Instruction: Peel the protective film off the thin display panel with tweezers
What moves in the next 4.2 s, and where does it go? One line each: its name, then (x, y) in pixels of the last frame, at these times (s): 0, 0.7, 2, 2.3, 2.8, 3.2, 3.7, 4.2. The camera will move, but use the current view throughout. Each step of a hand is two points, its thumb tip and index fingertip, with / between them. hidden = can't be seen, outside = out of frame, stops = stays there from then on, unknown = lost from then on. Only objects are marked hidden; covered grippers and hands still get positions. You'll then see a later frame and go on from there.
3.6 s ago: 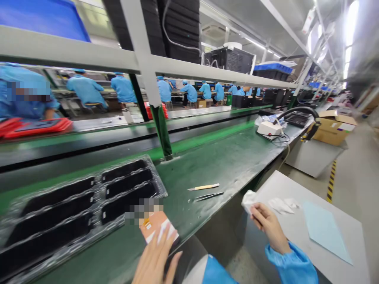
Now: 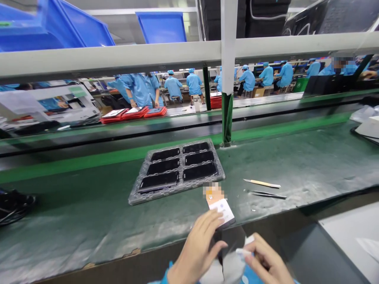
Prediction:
white cleaning wipe: (246, 248) (254, 225) (252, 223) (249, 220) (251, 222) stops
left hand: (223, 243)/(225, 223) (240, 234)/(244, 220) stops
right hand: (243, 256)/(239, 262) (255, 220)/(250, 225) (254, 216)/(250, 223) (253, 215)/(250, 225) stops

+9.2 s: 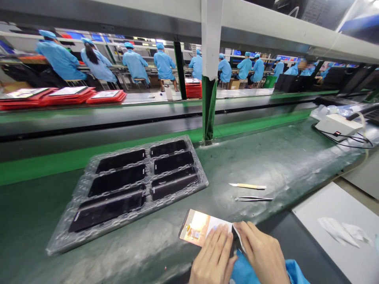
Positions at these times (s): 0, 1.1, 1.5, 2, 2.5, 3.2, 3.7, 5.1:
thin display panel with orange and white back: (206, 230) (206, 234) (207, 235) (206, 235) (207, 235) (207, 235) (206, 234) (195, 237)
dark metal tweezers: (255, 199) (255, 199) (255, 199) (255, 199) (255, 199) (255, 199) (255, 199) (249, 230)
white cleaning wipe: (238, 235) (236, 235) (237, 236) (237, 235) (239, 233) (236, 235) (235, 228) (266, 192)
left hand: (230, 252)/(231, 235) (234, 251)/(231, 233) (235, 250)/(231, 233) (235, 249)/(231, 233) (234, 250)/(231, 232) (233, 249)/(231, 233) (233, 249)/(231, 233) (203, 272)/(210, 252)
right hand: (242, 232)/(236, 231) (241, 235)/(236, 232) (240, 233)/(236, 233) (243, 230)/(236, 231) (245, 231)/(238, 230) (243, 231)/(235, 231) (241, 221)/(234, 227) (247, 231)/(243, 232)

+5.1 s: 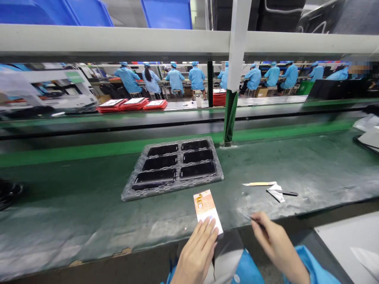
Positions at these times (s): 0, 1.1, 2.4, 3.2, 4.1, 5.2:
dark metal tweezers: (255, 220) (231, 236) (229, 237) (233, 239) (229, 237) (228, 237)
right hand: (253, 221)/(249, 222) (235, 238)/(229, 241) stops

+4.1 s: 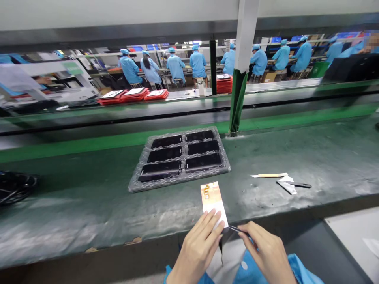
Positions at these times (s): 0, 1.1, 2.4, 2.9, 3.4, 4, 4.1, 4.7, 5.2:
dark metal tweezers: (238, 230) (237, 229) (232, 236) (230, 239) (231, 235) (226, 239) stops
left hand: (216, 233)/(224, 221) (217, 234)/(225, 222) (214, 234)/(222, 227) (212, 238)/(223, 230) (207, 237)/(223, 229) (209, 237)/(215, 217) (210, 237)/(217, 223) (208, 239)/(211, 216) (208, 238)/(211, 215)
right hand: (244, 233)/(238, 231) (243, 231)/(238, 232) (230, 233)/(234, 244) (229, 236)/(230, 246) (230, 237)/(234, 247) (226, 234)/(228, 248) (226, 234)/(229, 246) (224, 236)/(231, 249) (223, 239)/(232, 247)

